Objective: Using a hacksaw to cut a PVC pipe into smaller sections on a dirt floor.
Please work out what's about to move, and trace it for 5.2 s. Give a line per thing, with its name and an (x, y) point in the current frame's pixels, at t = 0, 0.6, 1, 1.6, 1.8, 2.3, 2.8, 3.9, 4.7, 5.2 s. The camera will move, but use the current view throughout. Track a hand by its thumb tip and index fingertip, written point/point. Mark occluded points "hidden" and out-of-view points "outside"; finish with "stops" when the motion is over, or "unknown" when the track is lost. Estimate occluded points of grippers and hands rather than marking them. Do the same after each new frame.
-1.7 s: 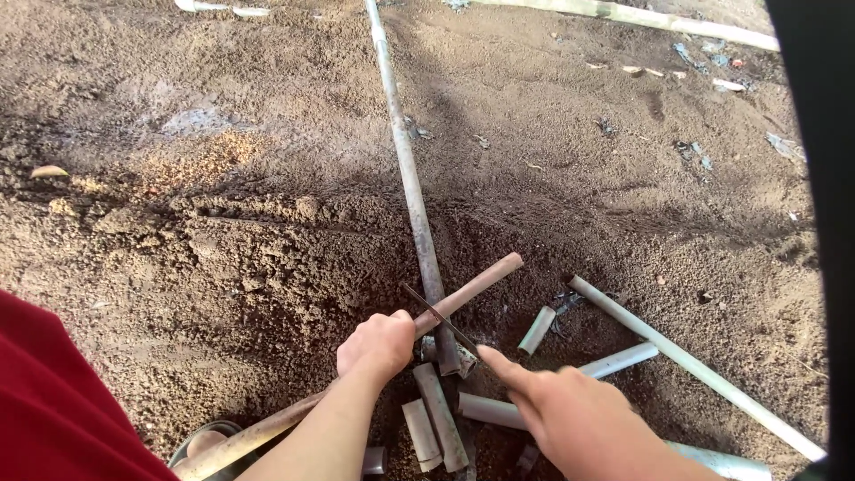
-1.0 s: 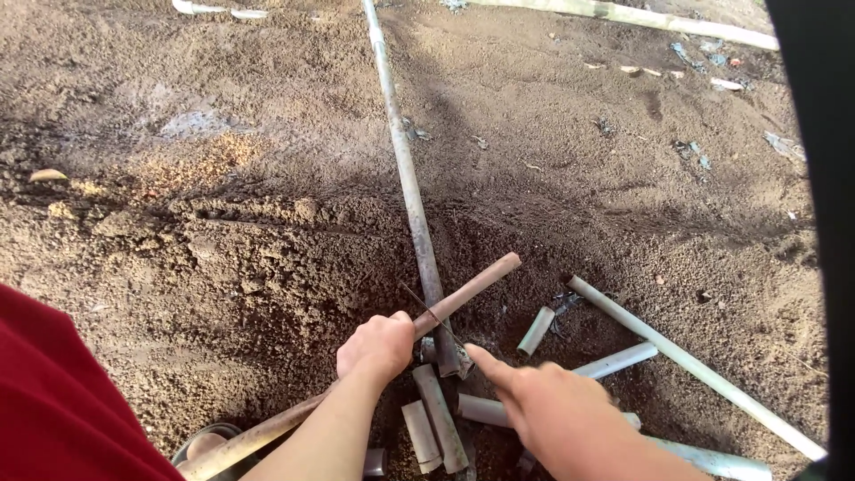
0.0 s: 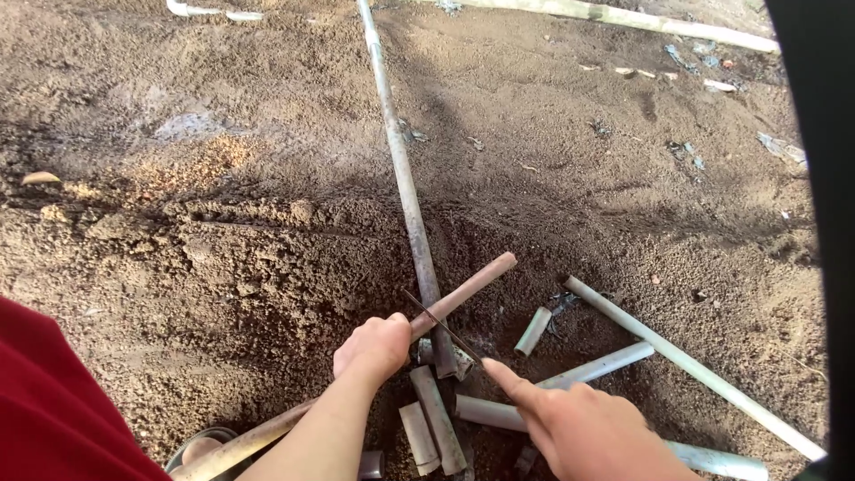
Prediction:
hacksaw blade: (445, 329) (439, 320) (445, 327) (442, 326) (425, 309) (426, 311) (433, 316) (427, 311) (433, 320) (440, 325)
right hand: (521, 415)/(485, 363) (499, 378)/(467, 341) (518, 410)/(482, 361) (514, 405)/(479, 358) (480, 364)/(451, 332) (487, 371)/(451, 337) (502, 381)/(465, 337) (504, 386)/(453, 339) (540, 414)/(469, 347) (550, 417)/(475, 353)

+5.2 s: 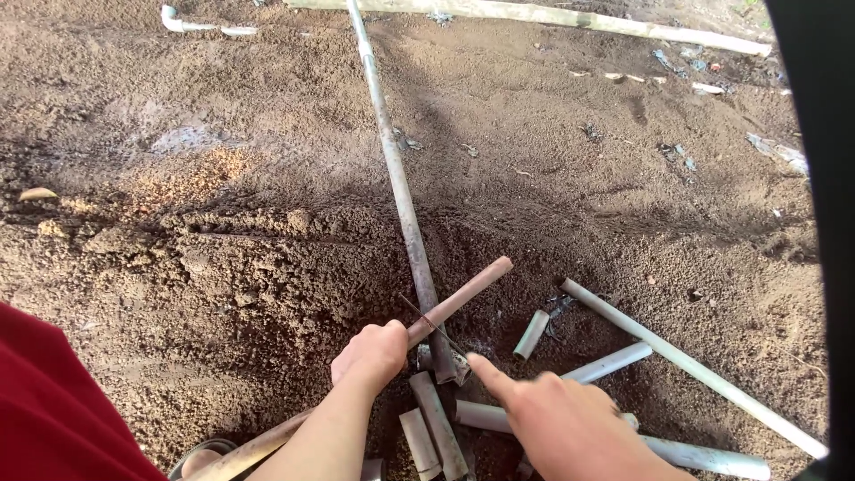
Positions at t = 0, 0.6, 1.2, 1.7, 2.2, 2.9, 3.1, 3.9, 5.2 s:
hacksaw blade: (437, 330) (434, 327) (422, 318) (446, 336) (415, 306) (433, 325) (413, 305) (424, 317) (424, 316)
right hand: (547, 418)/(472, 356) (545, 439)/(472, 360) (498, 398)/(446, 354) (543, 440)/(490, 372) (488, 360)/(438, 329) (504, 399)/(464, 352) (475, 380)/(435, 332) (489, 394)/(454, 349) (484, 381)/(452, 347)

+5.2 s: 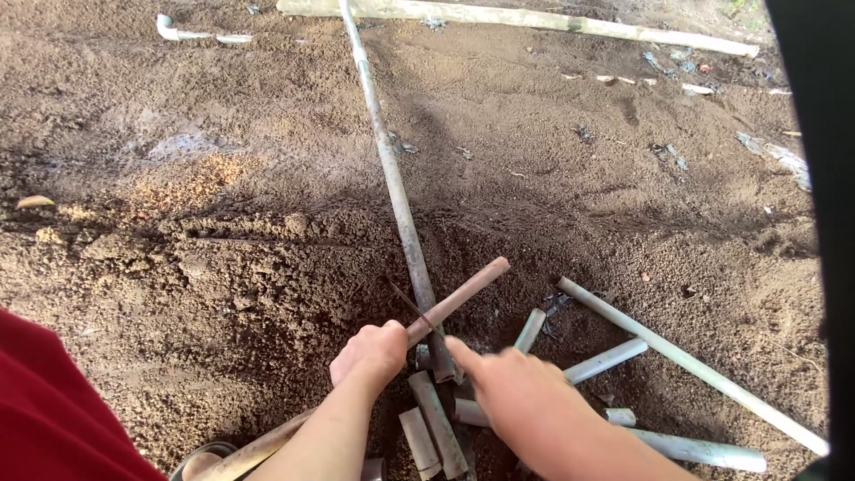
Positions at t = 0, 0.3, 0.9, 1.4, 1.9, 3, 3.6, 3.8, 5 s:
hacksaw blade: (421, 315) (447, 340) (417, 311) (431, 327) (434, 328) (450, 340) (428, 321) (452, 341) (423, 317)
right hand: (481, 377)/(449, 345) (526, 437)/(485, 376) (482, 369)/(449, 340) (493, 397)/(461, 358) (507, 402)/(469, 359) (530, 426)/(486, 374) (488, 379)/(459, 347) (536, 429)/(494, 375) (486, 383)/(454, 345)

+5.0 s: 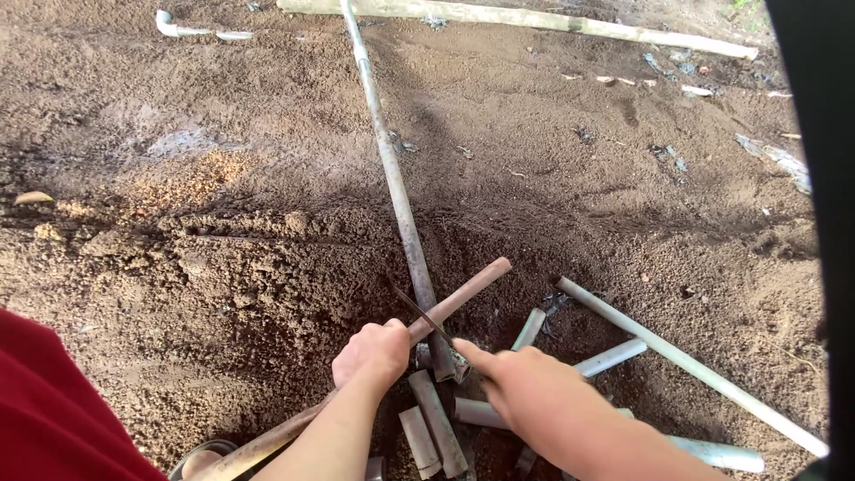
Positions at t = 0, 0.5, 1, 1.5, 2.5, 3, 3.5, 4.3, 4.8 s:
hacksaw blade: (425, 315) (433, 323) (422, 312) (431, 321) (415, 308) (451, 341) (408, 302) (438, 329) (418, 310)
right hand: (487, 382)/(456, 344) (502, 391)/(471, 350) (483, 373)/(451, 338) (491, 383)/(461, 346) (481, 366)/(444, 336) (535, 433)/(495, 374) (474, 358)/(433, 325) (506, 400)/(471, 358) (489, 374)/(451, 340)

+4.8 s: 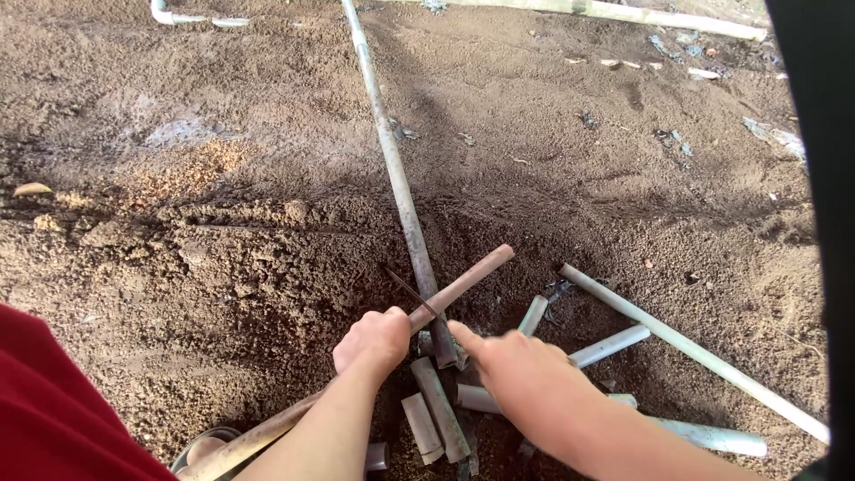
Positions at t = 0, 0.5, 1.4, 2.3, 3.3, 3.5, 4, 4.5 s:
hacksaw blade: (418, 298) (446, 324) (448, 323) (424, 305) (421, 304) (446, 323) (418, 301) (443, 322)
right hand: (490, 361)/(452, 327) (524, 408)/(485, 360) (533, 401)/(491, 356) (498, 375)/(463, 338) (491, 370)/(457, 336) (531, 407)/(486, 362) (481, 360)/(450, 330) (523, 401)/(480, 358)

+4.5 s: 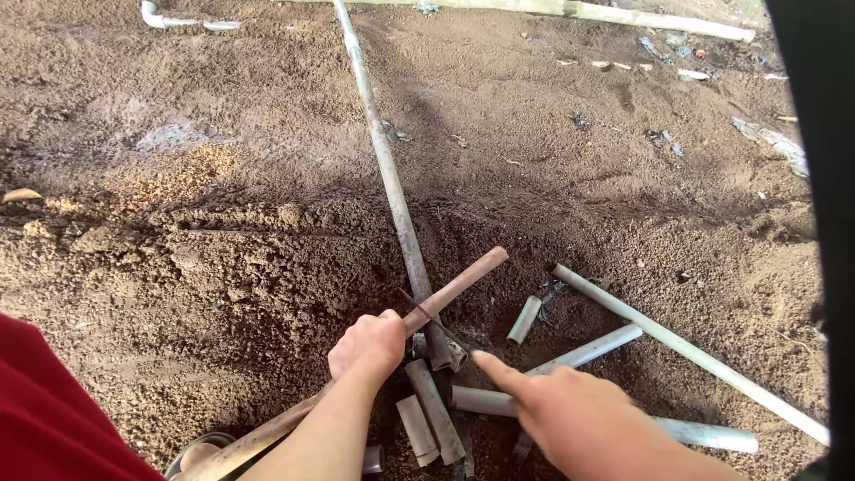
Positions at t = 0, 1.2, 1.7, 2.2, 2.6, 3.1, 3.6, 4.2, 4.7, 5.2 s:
hacksaw blade: (438, 323) (449, 328) (408, 297) (439, 321) (441, 321) (411, 298) (449, 326) (420, 307) stops
right hand: (518, 401)/(475, 359) (534, 410)/(488, 359) (473, 342)/(439, 316) (517, 392)/(478, 350) (511, 388)/(478, 345) (486, 355)/(442, 323) (529, 401)/(488, 357) (494, 365)/(459, 332) (511, 395)/(468, 353) (507, 386)/(465, 345)

